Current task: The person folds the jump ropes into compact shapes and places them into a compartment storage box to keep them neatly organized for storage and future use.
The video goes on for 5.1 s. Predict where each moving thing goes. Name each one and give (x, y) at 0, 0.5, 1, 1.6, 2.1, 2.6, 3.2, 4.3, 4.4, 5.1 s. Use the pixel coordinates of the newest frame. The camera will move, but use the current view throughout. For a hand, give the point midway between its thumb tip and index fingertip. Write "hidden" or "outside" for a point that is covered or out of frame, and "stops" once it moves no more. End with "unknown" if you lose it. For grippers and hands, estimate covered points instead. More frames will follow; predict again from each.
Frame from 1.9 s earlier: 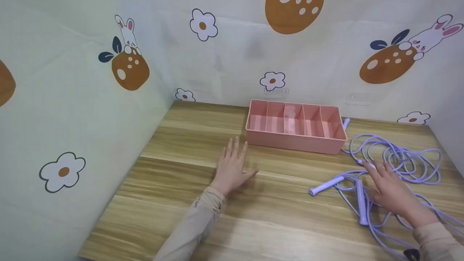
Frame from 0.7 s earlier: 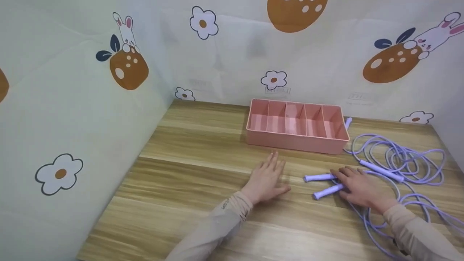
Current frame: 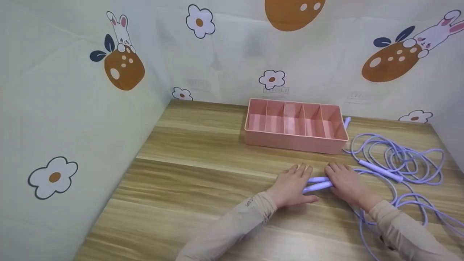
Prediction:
purple jump rope: (320, 184) (315, 176) (316, 171) (308, 172) (308, 174) (313, 179) (308, 180) (282, 141) (279, 137) (292, 146)
left hand: (312, 184) (301, 180) (295, 175) (295, 178) (291, 178) (306, 185) (302, 191) (278, 152) (275, 149) (289, 159)
right hand: (326, 182) (319, 174) (327, 169) (335, 173) (332, 173) (330, 171) (332, 168) (326, 181) (325, 180) (312, 182)

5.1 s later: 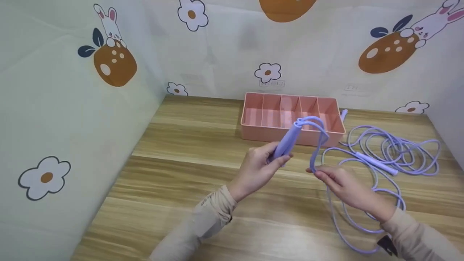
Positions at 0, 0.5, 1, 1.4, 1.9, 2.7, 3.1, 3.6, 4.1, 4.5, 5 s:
purple jump rope: (289, 141) (298, 139) (301, 158) (321, 186) (310, 162) (294, 148) (292, 142) (279, 131) (297, 144) (294, 157) (302, 175)
left hand: (286, 154) (283, 158) (280, 165) (296, 177) (295, 163) (289, 159) (290, 152) (282, 145) (276, 156) (282, 158) (285, 163)
right hand: (308, 176) (298, 185) (301, 184) (303, 157) (299, 152) (319, 137) (294, 143) (284, 158) (289, 168) stops

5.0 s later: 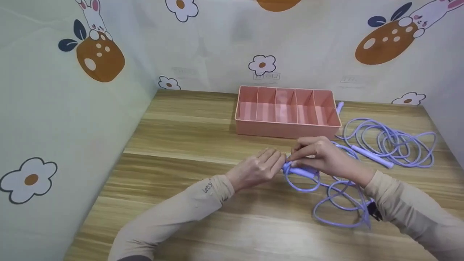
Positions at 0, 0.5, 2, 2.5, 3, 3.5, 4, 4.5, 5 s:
purple jump rope: (297, 171) (298, 163) (279, 137) (287, 158) (291, 189) (287, 186) (273, 144) (268, 131) (268, 127)
left hand: (279, 160) (282, 158) (271, 146) (269, 156) (274, 177) (275, 177) (266, 151) (264, 138) (260, 134)
right hand: (287, 165) (287, 153) (275, 168) (284, 174) (293, 189) (297, 178) (278, 156) (270, 162) (268, 173)

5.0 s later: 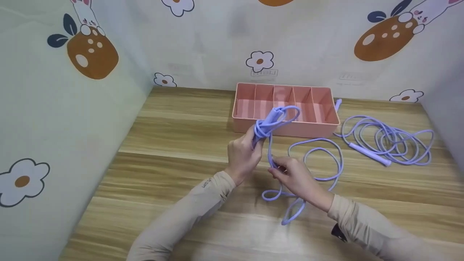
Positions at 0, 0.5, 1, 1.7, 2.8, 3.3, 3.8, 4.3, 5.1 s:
purple jump rope: (266, 125) (260, 123) (258, 122) (273, 136) (295, 178) (298, 181) (292, 157) (284, 132) (266, 111)
left hand: (259, 134) (251, 129) (244, 127) (256, 133) (280, 167) (284, 169) (277, 150) (268, 132) (256, 118)
right hand: (266, 173) (266, 179) (271, 182) (293, 169) (300, 150) (295, 147) (285, 144) (275, 153) (263, 166)

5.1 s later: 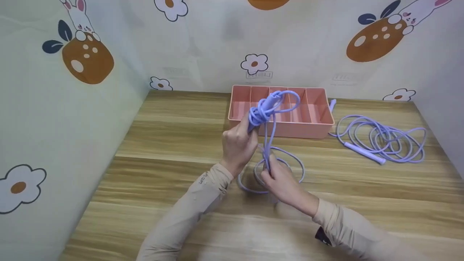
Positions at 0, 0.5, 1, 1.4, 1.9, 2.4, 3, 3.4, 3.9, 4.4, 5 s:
purple jump rope: (261, 112) (253, 111) (271, 149) (280, 178) (283, 198) (278, 171) (289, 179) (290, 175) (287, 173) (275, 163) (269, 151)
left hand: (251, 120) (238, 119) (255, 144) (263, 166) (269, 183) (263, 162) (287, 182) (286, 177) (284, 179) (268, 170) (257, 156)
right hand: (259, 167) (259, 172) (277, 159) (288, 150) (284, 157) (279, 149) (276, 144) (270, 146) (267, 153) (287, 158) (307, 164)

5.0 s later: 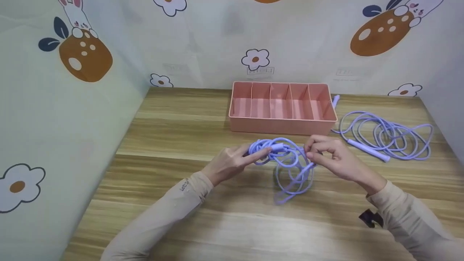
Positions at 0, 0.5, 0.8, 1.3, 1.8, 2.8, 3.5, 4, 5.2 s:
purple jump rope: (270, 149) (274, 146) (278, 144) (277, 140) (269, 136) (235, 115) (291, 159) (293, 161) (257, 129)
left hand: (257, 154) (259, 150) (262, 150) (267, 145) (263, 142) (232, 119) (279, 163) (283, 168) (248, 136)
right hand: (309, 163) (290, 143) (280, 137) (274, 143) (274, 152) (284, 160) (279, 158) unknown

